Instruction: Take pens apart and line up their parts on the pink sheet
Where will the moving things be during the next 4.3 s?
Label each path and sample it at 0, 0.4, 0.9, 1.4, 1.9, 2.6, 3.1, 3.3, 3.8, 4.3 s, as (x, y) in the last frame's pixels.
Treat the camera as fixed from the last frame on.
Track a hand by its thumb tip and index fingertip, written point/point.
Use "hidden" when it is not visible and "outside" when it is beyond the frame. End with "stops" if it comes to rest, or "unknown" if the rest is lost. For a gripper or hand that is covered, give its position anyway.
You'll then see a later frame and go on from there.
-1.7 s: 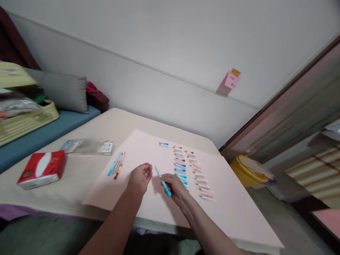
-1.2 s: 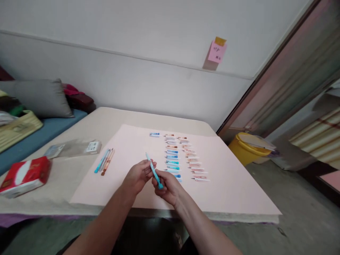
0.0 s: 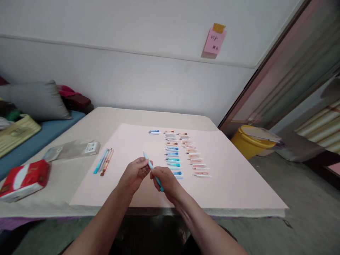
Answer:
turquoise pen: (154, 174) (155, 174) (154, 175) (155, 183) (162, 178) (164, 180) (164, 177) (162, 178) (160, 181) (161, 174)
pale blue pen barrel: (147, 159) (144, 159) (140, 162) (135, 162) (132, 160) (132, 163) (147, 168) (145, 169) (136, 173) (134, 174)
left hand: (149, 161)/(148, 161) (149, 160)/(151, 158) (148, 160)/(149, 159) (140, 158)/(139, 159) (137, 157)/(135, 158) (137, 159)/(135, 159) (148, 164)/(149, 163) (151, 166)/(150, 165) (150, 167)/(149, 167) (150, 168)/(148, 168)
right hand: (154, 173)/(153, 179) (154, 173)/(153, 179) (153, 173)/(153, 179) (151, 176)/(150, 183) (156, 169)/(155, 175) (157, 175)/(159, 179) (158, 172)/(159, 175) (156, 173)/(157, 176) (152, 174)/(154, 178) (155, 164)/(154, 171)

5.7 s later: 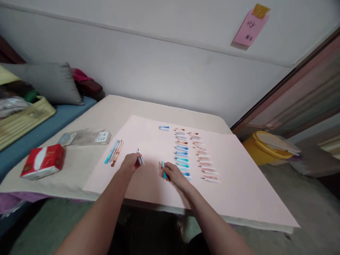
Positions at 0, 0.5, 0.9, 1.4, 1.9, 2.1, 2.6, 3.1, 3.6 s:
turquoise pen: (164, 171) (167, 170) (167, 170) (168, 171) (166, 170) (166, 170) (168, 167) stops
pale blue pen barrel: (140, 160) (144, 160) (148, 160) (155, 160) stops
left hand: (141, 155)/(139, 154) (141, 159)/(137, 158) (141, 157)/(140, 157) (157, 162)/(158, 163) (165, 160)/(163, 160) (164, 159)/(164, 159) (149, 154)/(148, 153) (161, 165)/(163, 165) (167, 158)/(166, 158)
right hand: (163, 168)/(163, 171) (166, 168)/(167, 171) (166, 169)/(167, 171) (167, 170)/(167, 173) (165, 170)/(164, 171) (166, 169)/(164, 170) (167, 166)/(166, 168) (170, 166)/(171, 169) (169, 169)/(170, 171)

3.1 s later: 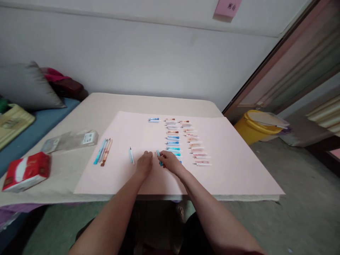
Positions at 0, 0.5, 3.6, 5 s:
turquoise pen: (159, 158) (158, 160) (134, 148) (155, 126)
pale blue pen barrel: (131, 157) (131, 157) (128, 150) (152, 127)
left hand: (152, 158)/(153, 158) (154, 151)/(154, 150) unknown
right hand: (159, 158)/(160, 161) (158, 161)/(159, 163) (134, 154)/(135, 151) (156, 125)/(155, 126)

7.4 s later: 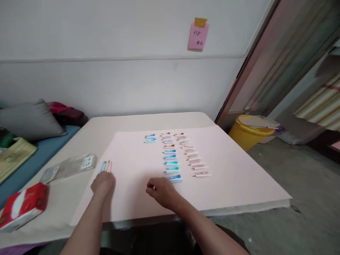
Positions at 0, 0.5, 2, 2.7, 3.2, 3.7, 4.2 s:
peach pen with brown end: (108, 169) (150, 171) (142, 180) (144, 180) (143, 180) (146, 186) (148, 189)
pale peach pen barrel: hidden (150, 160) (136, 169) (137, 169) (136, 168) (132, 169) (124, 168)
left hand: (112, 173)/(110, 178) (153, 174)/(151, 178) (139, 167)/(139, 170) (140, 168)/(140, 167) (140, 168)/(139, 168) (134, 166)/(133, 169) (127, 164)/(126, 166)
right hand: (149, 189)/(148, 190) (151, 171)/(150, 174) (142, 179)/(143, 186) (143, 178)/(143, 185) (143, 179)/(143, 186) (143, 181)/(140, 185) (143, 182)/(139, 183)

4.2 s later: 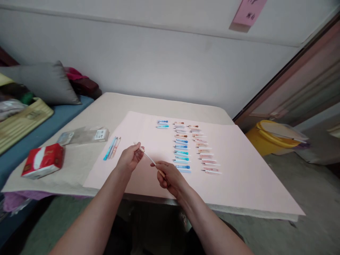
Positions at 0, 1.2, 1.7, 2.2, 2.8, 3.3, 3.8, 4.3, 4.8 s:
peach pen with brown end: (161, 172) (164, 169) (163, 170) (166, 166) (162, 154) (152, 150) (144, 145) (142, 148) (140, 146)
pale peach pen barrel: (138, 147) (147, 150) (153, 158) (147, 154) (145, 155) (136, 151) (135, 148) stops
left hand: (141, 143)/(140, 145) (150, 148)/(149, 150) (155, 155)/(154, 156) (149, 151)/(148, 151) (150, 152)/(149, 151) (146, 148)/(144, 148) stops
right hand: (157, 164)/(151, 164) (160, 161)/(155, 161) (159, 163)/(155, 164) (163, 157)/(160, 159) (164, 148)/(161, 148) (155, 144)/(155, 141) (145, 141)/(146, 142) (143, 144)/(144, 144) (141, 145)/(143, 145)

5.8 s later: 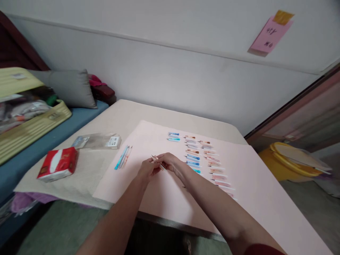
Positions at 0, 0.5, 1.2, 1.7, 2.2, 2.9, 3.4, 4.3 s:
peach pen with brown end: (160, 163) (171, 151) (172, 143) (172, 144) (171, 143) (174, 143) stops
pale peach pen barrel: (159, 165) (169, 153) (170, 145) stops
peach and white pen: (127, 157) (127, 157) (127, 157) (127, 157) (127, 157) (127, 157) (127, 157) (154, 156)
left hand: (162, 163)/(160, 158) (158, 157)/(155, 155) (159, 155)/(157, 154) (159, 155)/(157, 154) (159, 154)/(157, 153) (159, 154)/(157, 154) (151, 162)/(150, 161) (157, 162)/(154, 166)
right hand: (155, 162)/(156, 160) (169, 152)/(167, 150) (173, 146)/(172, 145) (176, 146)/(172, 143) (176, 145)/(175, 146) unknown

